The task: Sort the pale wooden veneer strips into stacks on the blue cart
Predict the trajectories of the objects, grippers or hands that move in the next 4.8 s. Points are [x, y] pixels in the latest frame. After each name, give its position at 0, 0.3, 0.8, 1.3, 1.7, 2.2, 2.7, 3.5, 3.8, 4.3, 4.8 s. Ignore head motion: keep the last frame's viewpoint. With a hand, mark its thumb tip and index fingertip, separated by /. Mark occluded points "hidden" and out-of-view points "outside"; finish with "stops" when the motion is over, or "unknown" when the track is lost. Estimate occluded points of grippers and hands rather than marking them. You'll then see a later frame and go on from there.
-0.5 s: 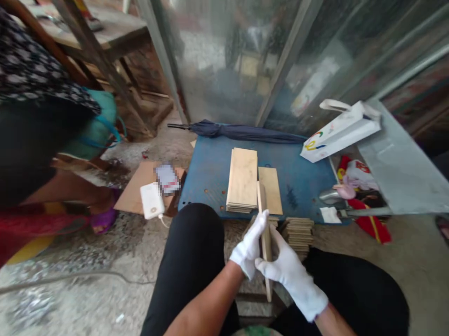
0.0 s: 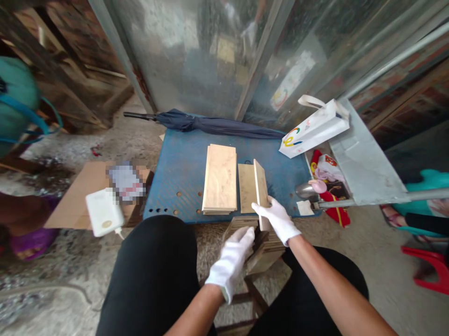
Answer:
narrow pale wooden veneer strip: [261, 193] [256, 190] [250, 185] stops
bunch of pale wooden veneer strips: hidden hidden hidden hidden hidden [239, 261] [239, 261] [238, 265] [238, 265] [239, 268] [240, 271]
left hand: [254, 230]/[254, 227] [264, 250]/[260, 242] [263, 253]/[261, 246] stops

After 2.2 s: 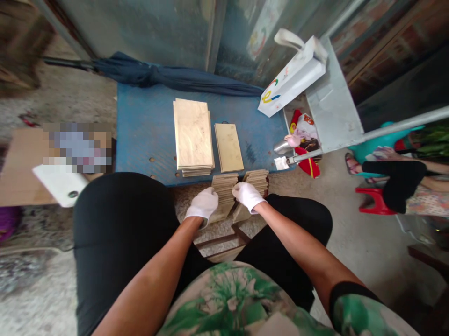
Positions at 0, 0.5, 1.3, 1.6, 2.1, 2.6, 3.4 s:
bunch of pale wooden veneer strips: [222, 209] [222, 209] [219, 215] [220, 215] [221, 216] [222, 220] [243, 198]
right hand: [233, 191]/[232, 192] [232, 208]/[229, 200] [230, 209]/[229, 200] [230, 207]/[229, 198] [227, 215]/[227, 204] [225, 226]/[227, 224] [256, 186]/[267, 191]

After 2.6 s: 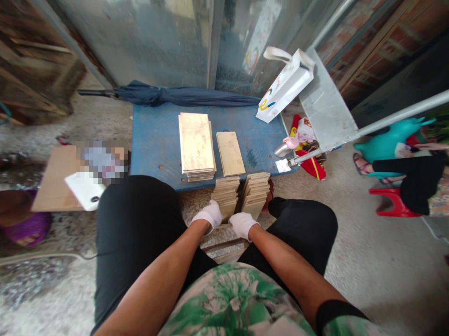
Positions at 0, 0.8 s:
bunch of pale wooden veneer strips: [226, 222] [243, 198]
right hand: [229, 228]/[231, 226] [254, 185]/[265, 189]

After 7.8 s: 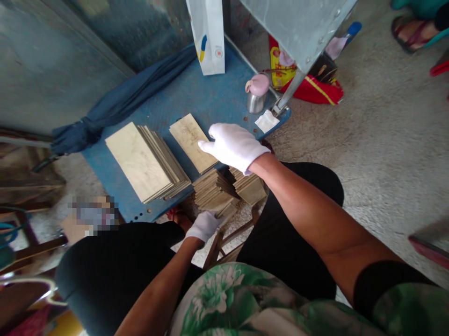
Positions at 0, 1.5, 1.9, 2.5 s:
pale wooden veneer strips: [223, 207] hidden [149, 174] [147, 168]

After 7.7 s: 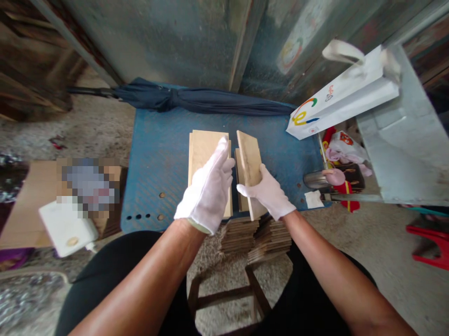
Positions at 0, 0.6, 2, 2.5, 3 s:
pale wooden veneer strips: [250, 174] [249, 174] [247, 190] stops
left hand: [230, 139]/[237, 146] [228, 144]/[229, 150] [226, 145]/[232, 146] unknown
right hand: [239, 187]/[264, 166] [239, 190]/[264, 171] [251, 236]/[252, 228] [247, 241]/[260, 225] [249, 233]/[251, 230]

